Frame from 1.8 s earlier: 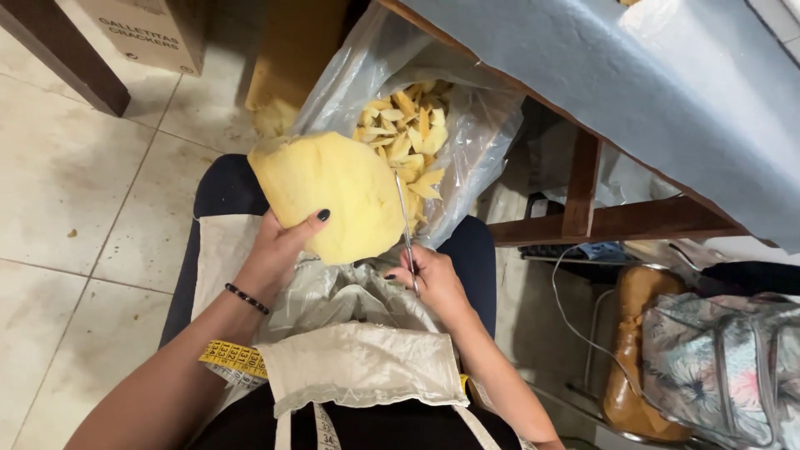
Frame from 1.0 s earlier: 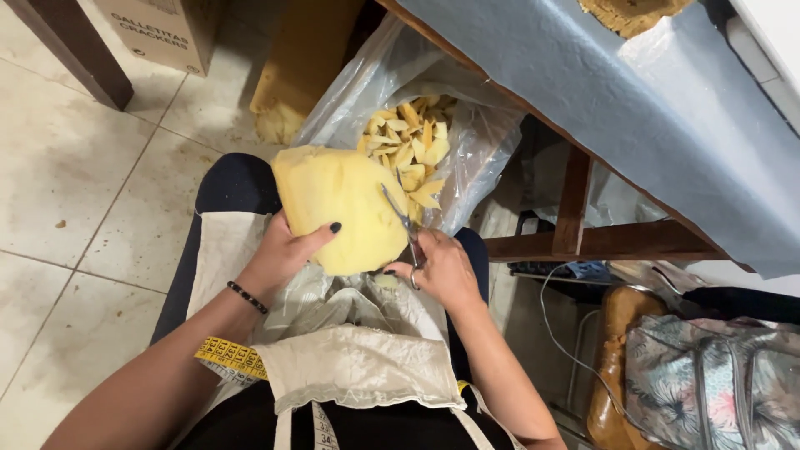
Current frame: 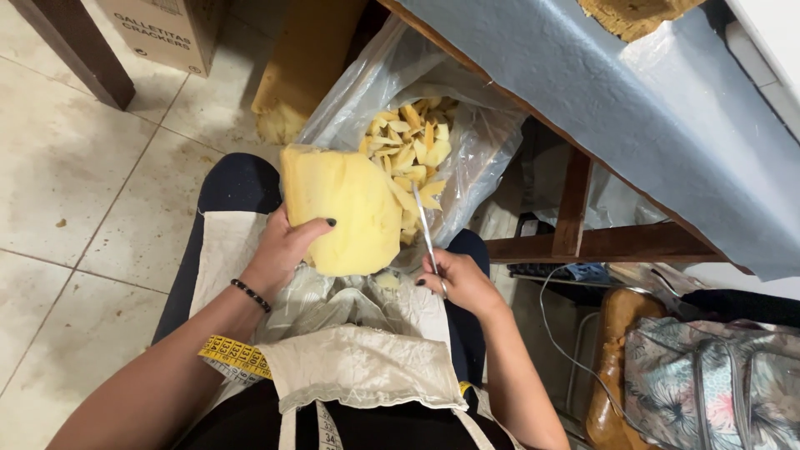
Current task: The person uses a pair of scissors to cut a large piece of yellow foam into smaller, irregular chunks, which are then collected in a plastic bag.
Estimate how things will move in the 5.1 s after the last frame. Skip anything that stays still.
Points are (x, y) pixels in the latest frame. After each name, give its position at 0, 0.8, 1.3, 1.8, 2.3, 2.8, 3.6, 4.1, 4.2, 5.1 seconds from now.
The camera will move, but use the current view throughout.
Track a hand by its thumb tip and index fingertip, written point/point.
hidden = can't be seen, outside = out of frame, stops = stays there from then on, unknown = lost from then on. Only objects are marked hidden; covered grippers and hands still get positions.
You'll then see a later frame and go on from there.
large yellow foam piece: (342, 209) (349, 212) (355, 232) (358, 235) (357, 237) (361, 245) (357, 214) (399, 212) (399, 212) (327, 243)
metal scissors: (426, 238) (413, 241) (412, 237) (418, 239) (411, 238) (412, 251) (436, 249) (463, 233) (466, 234) (405, 265)
left hand: (341, 221)/(329, 200) (341, 233)/(332, 211) (342, 241)/(339, 226) (349, 243)/(344, 226) (354, 250)/(346, 235) (354, 254)/(349, 225) (348, 236)/(334, 201) (366, 227)/(402, 215) (355, 232)/(390, 207) (349, 219)/(345, 194)
right hand: (417, 279)/(430, 276) (396, 283)/(416, 274) (401, 279)/(424, 261) (408, 274)/(424, 272) (400, 281)/(425, 260) (400, 288)/(420, 279) (433, 282)/(424, 280) (430, 244)/(429, 227) (428, 245)/(431, 226) (395, 313)/(418, 278)

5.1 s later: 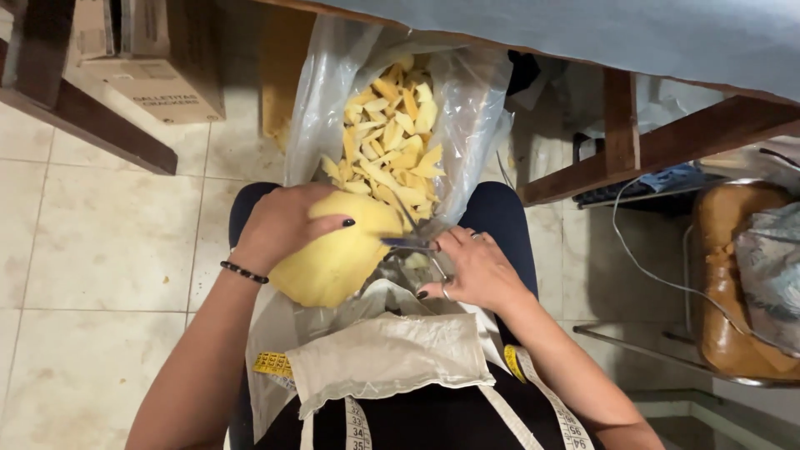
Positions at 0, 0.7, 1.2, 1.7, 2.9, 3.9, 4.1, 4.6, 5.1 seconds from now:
large yellow foam piece: (334, 246) (338, 250) (331, 243) (333, 247) (325, 238) (321, 236) (319, 236) (322, 234) (324, 245)
metal scissors: (419, 244) (409, 237) (437, 221) (423, 228) (402, 236) (394, 228) (392, 225) (413, 219) (404, 227)
left hand: (345, 218)/(338, 195) (356, 218)/(354, 193) (336, 217)/(333, 187) (338, 220)/(340, 185) (380, 243)/(360, 191) (373, 230)/(343, 187) (369, 228)/(338, 185) (377, 234)/(344, 185) (372, 253)/(344, 171)
right hand: (420, 293)/(436, 252) (409, 271)/(429, 251) (432, 267)/(444, 257) (412, 251)/(410, 249) (392, 275)/(408, 264) (381, 266)/(411, 233) (386, 260)/(413, 245) (403, 250)/(422, 247) (405, 276)/(422, 245)

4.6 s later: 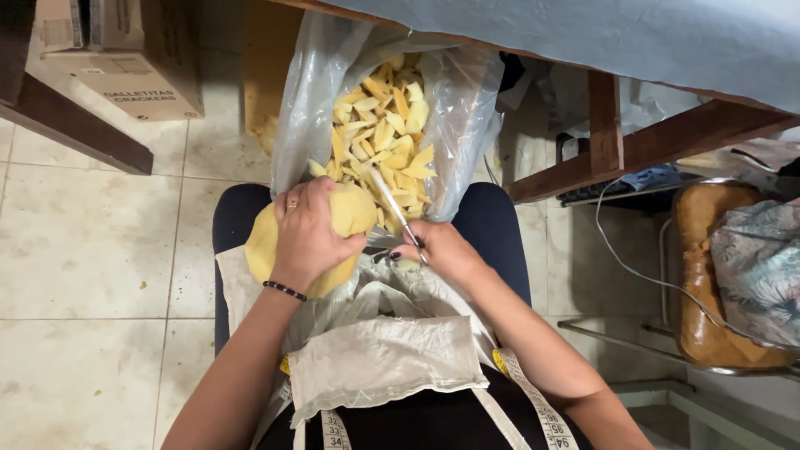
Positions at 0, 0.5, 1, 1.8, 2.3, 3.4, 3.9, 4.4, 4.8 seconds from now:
large yellow foam piece: (310, 238) (312, 249) (309, 242) (497, 190) (507, 178) (506, 169) (500, 171) (405, 202) (365, 189)
metal scissors: (402, 220) (394, 229) (400, 222) (500, 200) (569, 186) (557, 196) (551, 200) (500, 186) (449, 195)
left hand: (366, 236)/(332, 187) (362, 256)/(333, 173) (355, 242)/(311, 160) (420, 204)/(421, 198) (417, 92)/(399, 102) (380, 241)/(380, 229) (395, 186)/(395, 181) (364, 215)/(358, 187) (365, 238)/(341, 202)
right hand: (392, 252)/(412, 248) (396, 278)/(413, 247) (399, 253)/(419, 246) (547, 207)/(524, 192) (552, 198)/(526, 183) (545, 193)/(522, 177) (541, 195)/(518, 179) (450, 210)/(446, 187) (403, 228)/(405, 219)

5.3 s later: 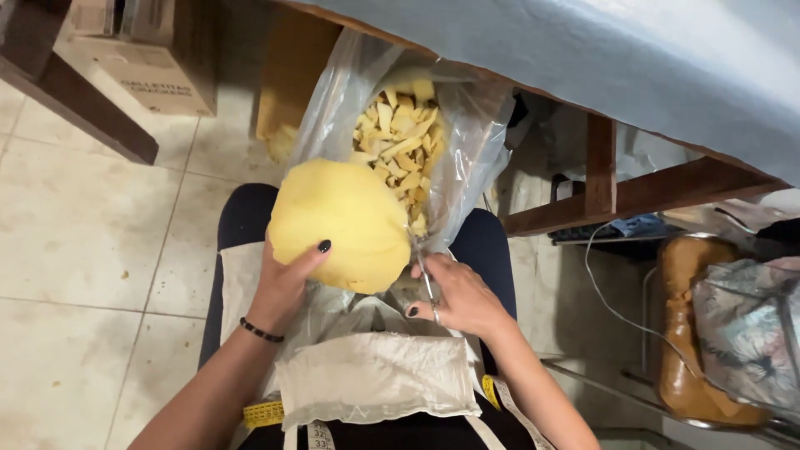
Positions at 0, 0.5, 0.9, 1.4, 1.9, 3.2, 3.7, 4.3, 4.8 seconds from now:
large yellow foam piece: (339, 225) (333, 220) (333, 216) (338, 227) (343, 227) (346, 236) (348, 240) (344, 231) (341, 236)
metal scissors: (422, 269) (406, 254) (405, 252) (415, 265) (405, 245) (411, 229) (412, 257) (406, 241) (408, 254)
right hand: (402, 308)/(413, 274) (387, 289)/(407, 285) (386, 286)/(403, 289) (398, 299)/(408, 274) (385, 283)/(402, 279) (399, 268)/(415, 268) (400, 298)/(404, 269) (393, 279)/(413, 275) (397, 288)/(405, 275)

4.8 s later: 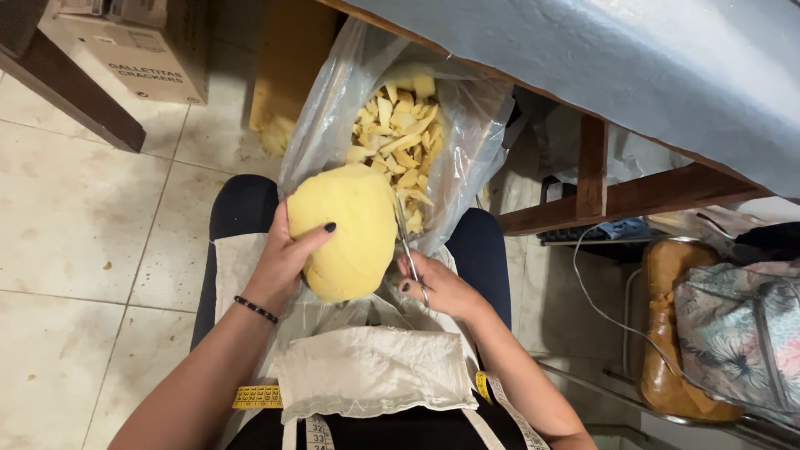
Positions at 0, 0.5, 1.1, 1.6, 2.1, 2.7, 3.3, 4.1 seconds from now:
large yellow foam piece: (342, 231) (343, 229) (349, 242) (349, 241) (349, 247) (332, 239) (335, 240) (341, 249)
metal scissors: (408, 251) (401, 243) (410, 249) (404, 238) (425, 245) (403, 231) (408, 237) (414, 237)
left hand: (338, 229)/(306, 190) (336, 228)/(309, 193) (343, 235)/(319, 194) (344, 233)/(317, 189) (349, 228)/(329, 190) (349, 223)/(336, 183) (356, 226)/(357, 185) (359, 231)/(359, 201)
right hand: (396, 284)/(404, 272) (382, 279)/(403, 273) (395, 284)/(411, 263) (392, 269)/(411, 266) (417, 283)/(423, 256) (396, 269)/(410, 268) (400, 278)/(423, 257) (409, 287)/(427, 247)

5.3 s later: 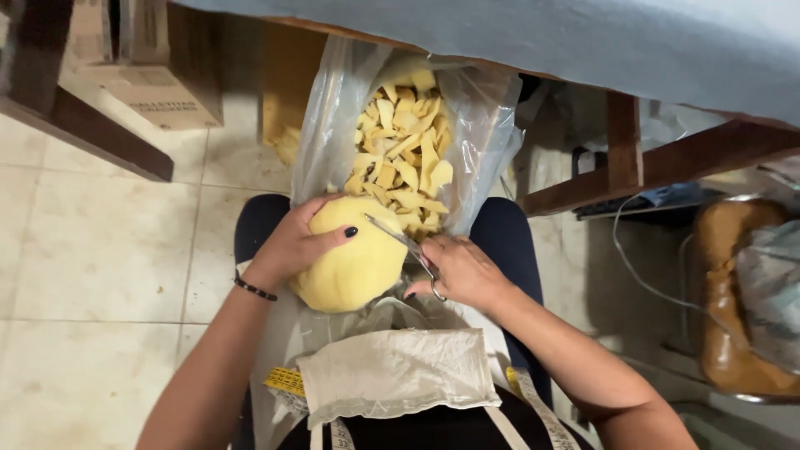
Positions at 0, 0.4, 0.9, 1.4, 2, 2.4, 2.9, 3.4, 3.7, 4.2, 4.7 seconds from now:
large yellow foam piece: (350, 254) (351, 254) (344, 240) (352, 248) (354, 250) (353, 246) (344, 240) (346, 234) (337, 232) (351, 232) (336, 227)
metal scissors: (414, 247) (406, 251) (431, 258) (408, 244) (414, 255) (406, 248) (433, 261) (412, 244) (425, 243) (409, 248) (422, 256)
left hand: (354, 232)/(348, 196) (358, 232)/(346, 197) (344, 223)/(324, 187) (355, 227)/(334, 197) (353, 228)/(332, 206) (351, 223)/(330, 203) (344, 217)/(317, 197) (344, 210)/(318, 194) (329, 209)/(310, 197) (345, 208)/(324, 195) (329, 201)/(300, 189)
right hand: (409, 294)/(429, 265) (402, 287)/(423, 277) (417, 302)/(430, 270) (401, 283)/(427, 268) (410, 307)/(420, 274) (395, 284)/(414, 278) (416, 302)/(437, 266) (400, 276)/(420, 270) (422, 276)/(427, 273) (399, 282)/(414, 278) (408, 297)/(426, 269)

